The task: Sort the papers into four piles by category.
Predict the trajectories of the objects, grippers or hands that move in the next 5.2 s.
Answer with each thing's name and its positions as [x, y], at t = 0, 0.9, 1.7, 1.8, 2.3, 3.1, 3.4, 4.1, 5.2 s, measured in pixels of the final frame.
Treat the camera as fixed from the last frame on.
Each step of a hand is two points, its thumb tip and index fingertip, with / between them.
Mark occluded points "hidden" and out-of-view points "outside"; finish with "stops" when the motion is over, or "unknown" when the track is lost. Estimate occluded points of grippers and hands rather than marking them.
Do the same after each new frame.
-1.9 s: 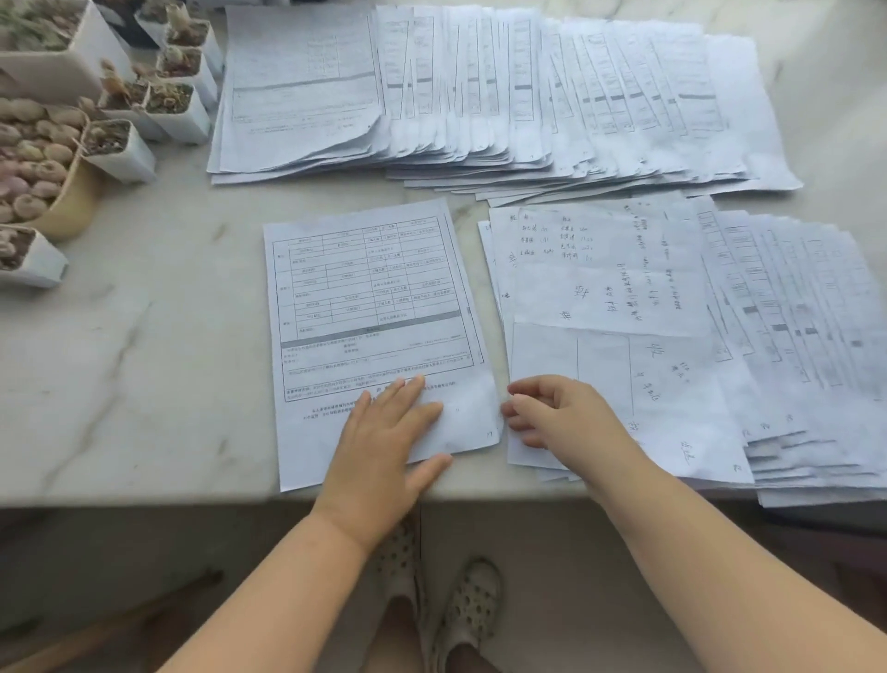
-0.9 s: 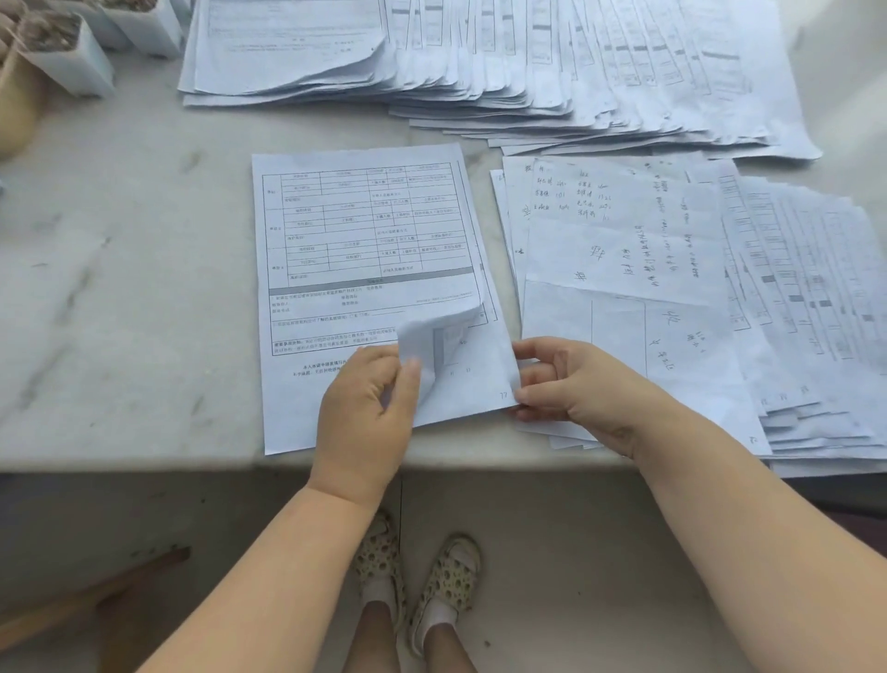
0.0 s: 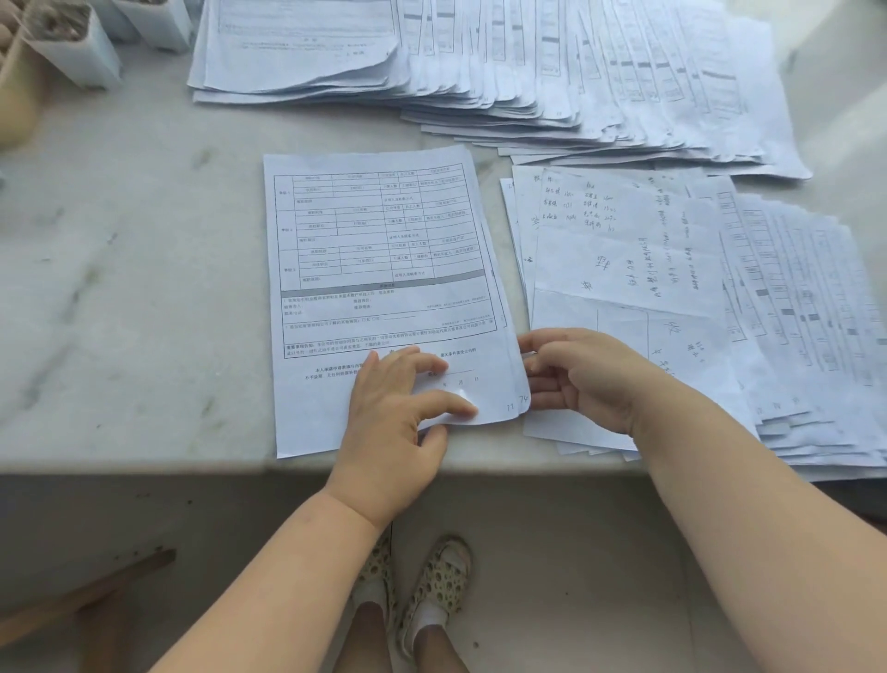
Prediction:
thin set of printed forms: [391, 289] [593, 24] outside outside outside [808, 15] outside [789, 16] outside
large pile of printed forms: [492, 62] [492, 62] [492, 62] [492, 62] [513, 82] [517, 73] [512, 77] [519, 82] [476, 88]
left hand: [432, 427]/[471, 416] [482, 149]/[493, 121] [751, 139]/[750, 120] [754, 164]/[738, 138] [737, 114]/[735, 125] [754, 108]/[762, 106] [751, 126]/[747, 126] [767, 108]/[738, 141] [678, 86]/[667, 75]
right hand: [525, 367]/[491, 361] [686, 207]/[655, 185] [824, 73]/[829, 59] [816, 84]/[812, 73] [813, 94]/[810, 78] [794, 96]/[780, 87] [799, 88]/[781, 80] [784, 99]/[780, 83] [828, 82]/[837, 63]

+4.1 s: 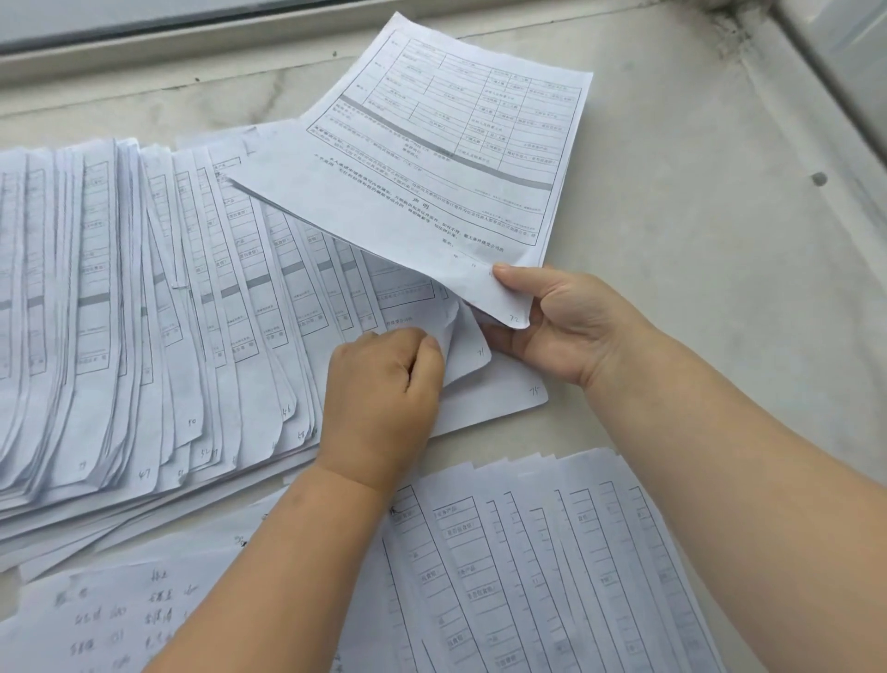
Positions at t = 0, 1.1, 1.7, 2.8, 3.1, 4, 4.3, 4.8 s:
thin set of printed forms: [427, 164] [542, 71] [435, 369] [451, 350] [445, 359] [431, 353] [412, 318] [420, 319]
large pile of printed forms: [139, 319] [101, 321] [84, 327] [104, 323] [94, 328] [113, 326] [111, 319] [109, 317]
left hand: [427, 335]/[410, 384] [255, 363]/[253, 331] [312, 405]/[340, 317] [394, 383]/[381, 353] [384, 380]/[380, 354] [370, 350]/[368, 382] [307, 322]/[297, 375] [363, 341]/[310, 288]
right hand: [483, 273]/[467, 252] [531, 240]/[531, 212] [451, 331]/[441, 336] [447, 308]/[462, 328] [459, 331]/[477, 322] [426, 310]/[454, 348] [457, 325]/[449, 337] [449, 312]/[437, 327]

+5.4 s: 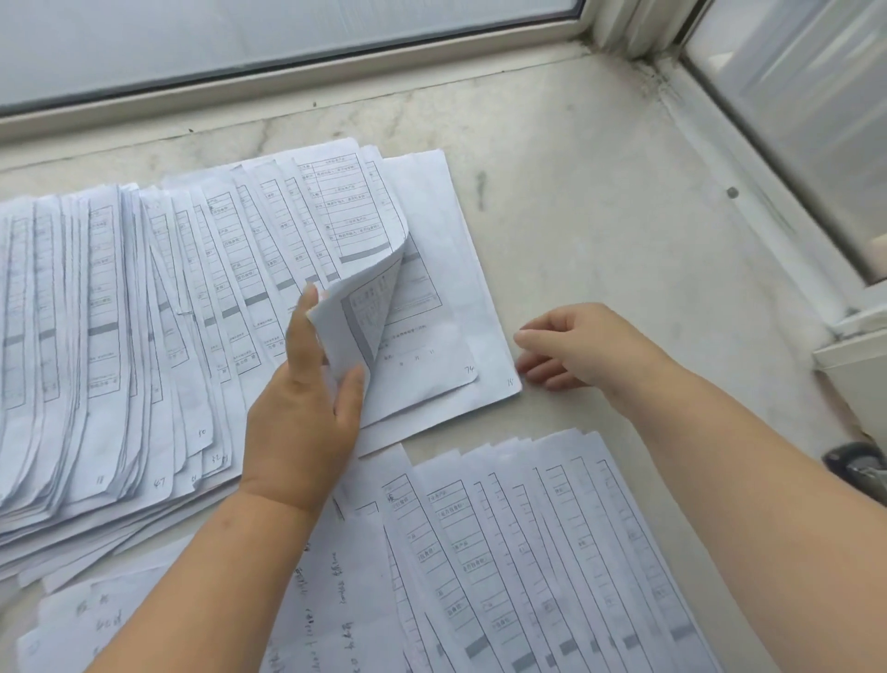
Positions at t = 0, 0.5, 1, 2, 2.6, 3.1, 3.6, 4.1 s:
large pile of printed forms: [125, 347] [134, 347] [132, 350] [133, 346] [121, 351] [61, 349] stops
left hand: [354, 366]/[322, 296] [424, 400]/[405, 387] [437, 402]/[404, 377] [377, 357]/[369, 388] [407, 365]/[386, 380] [444, 450]/[441, 453] outside outside
right hand: [516, 338]/[515, 342] [472, 350]/[492, 357] [473, 350]/[498, 353] [483, 348]/[494, 353] [453, 310]/[507, 327] [494, 282]/[477, 325] [563, 671]/[540, 618] [743, 658]/[753, 656]

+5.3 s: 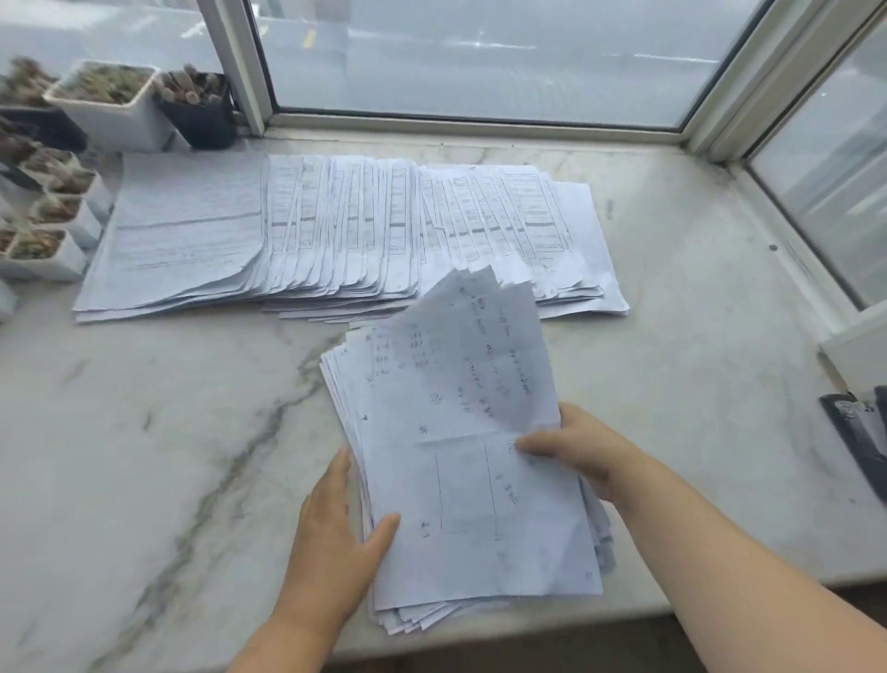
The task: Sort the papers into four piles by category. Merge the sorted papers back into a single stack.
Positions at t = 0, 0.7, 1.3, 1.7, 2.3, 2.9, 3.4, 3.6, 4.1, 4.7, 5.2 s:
paper pile with handwritten top sheet: [464, 444] [482, 358] [543, 359] [753, 372] [702, 366] [606, 336] [610, 303] [580, 302] hidden hidden hidden
large pile of printed forms: [346, 236] [346, 236] [346, 236] [346, 236] [418, 238] [474, 193] [373, 197] [336, 197] [215, 211] [263, 259] [442, 320]
left hand: [390, 511]/[341, 441] [427, 420]/[407, 375] [445, 373]/[441, 323] [584, 338]/[550, 268] [570, 295]/[563, 280] [594, 277]/[573, 246] [181, 251]/[160, 236] [158, 254]/[140, 249] [187, 250]/[151, 236] [236, 313]/[196, 288] [379, 367]/[322, 334]
right hand: [519, 453]/[505, 427] [552, 417]/[541, 369] [612, 373]/[606, 363] [818, 371]/[813, 367] [776, 346]/[763, 334] [595, 245]/[588, 248] [549, 233]/[550, 233] [523, 223]/[525, 231] [313, 201]/[307, 206] [347, 315]/[350, 306] [489, 350]/[466, 328]

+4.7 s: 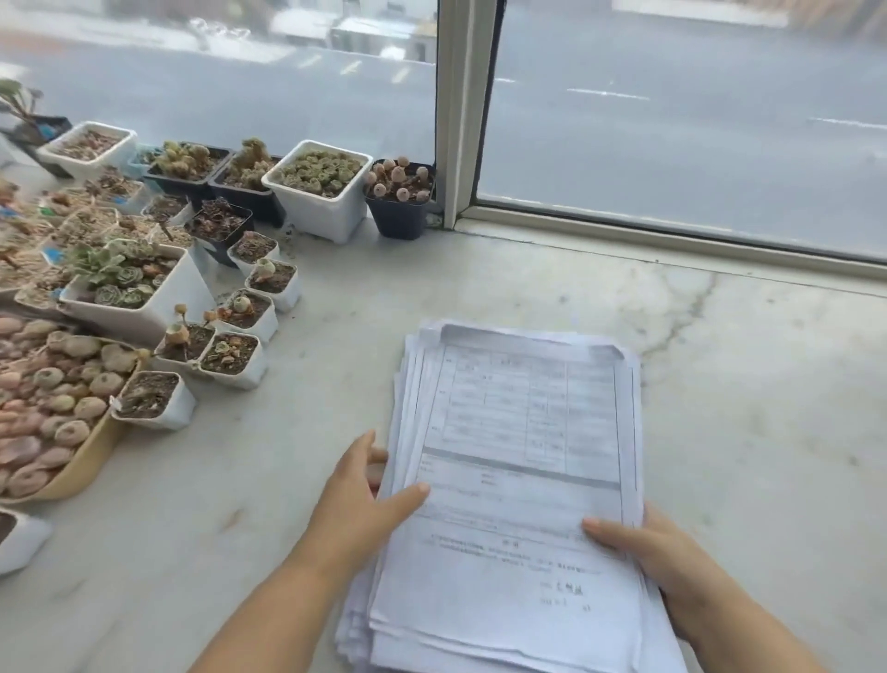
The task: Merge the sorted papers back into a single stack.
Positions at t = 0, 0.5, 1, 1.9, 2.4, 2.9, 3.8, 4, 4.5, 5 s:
large pile of printed forms: [513, 493] outside hidden hidden hidden outside outside outside outside outside
left hand: [421, 486]/[373, 427] outside/[546, 578] outside outside unknown
right hand: [579, 549]/[559, 502] outside outside outside unknown

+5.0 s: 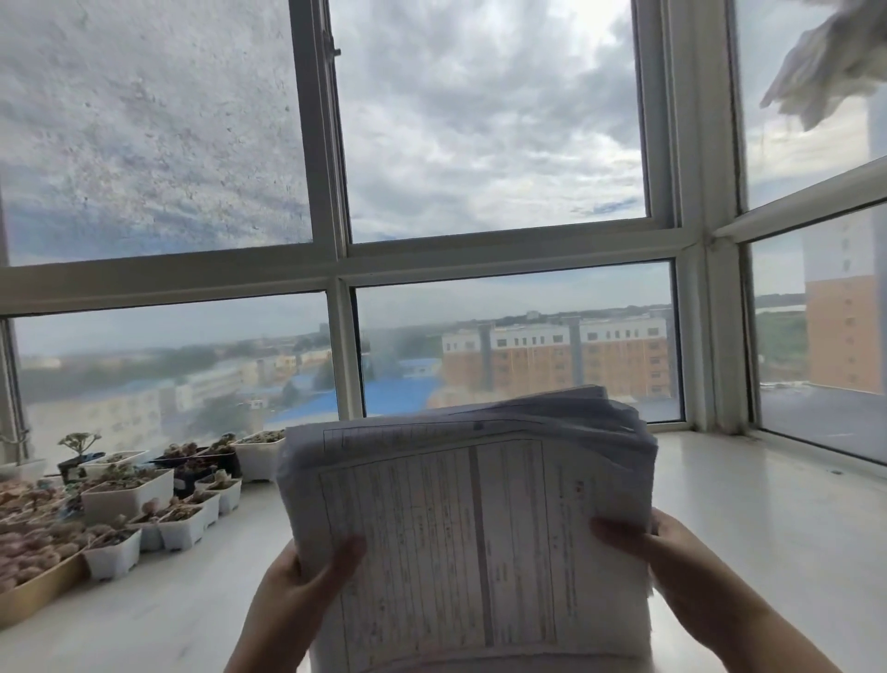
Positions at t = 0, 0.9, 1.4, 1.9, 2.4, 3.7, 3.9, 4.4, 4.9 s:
large pile of printed forms: [474, 534] [479, 563] [491, 583] [498, 583] [498, 584] [489, 570] [498, 575] stops
left hand: [367, 527]/[356, 534] [345, 532]/[319, 516] [426, 499]/[420, 472] [414, 483]/[385, 460] [359, 509]/[357, 408] [503, 440]/[514, 434] [561, 453]/[570, 442] [370, 439]/[375, 443] [349, 463]/[351, 471]
right hand: [594, 547]/[567, 516] [598, 573]/[557, 532] [624, 589]/[559, 538] [634, 598]/[561, 539] [635, 599]/[562, 545] [611, 569]/[562, 539] [615, 560]/[567, 529] [637, 582]/[568, 543] [644, 589]/[570, 546]

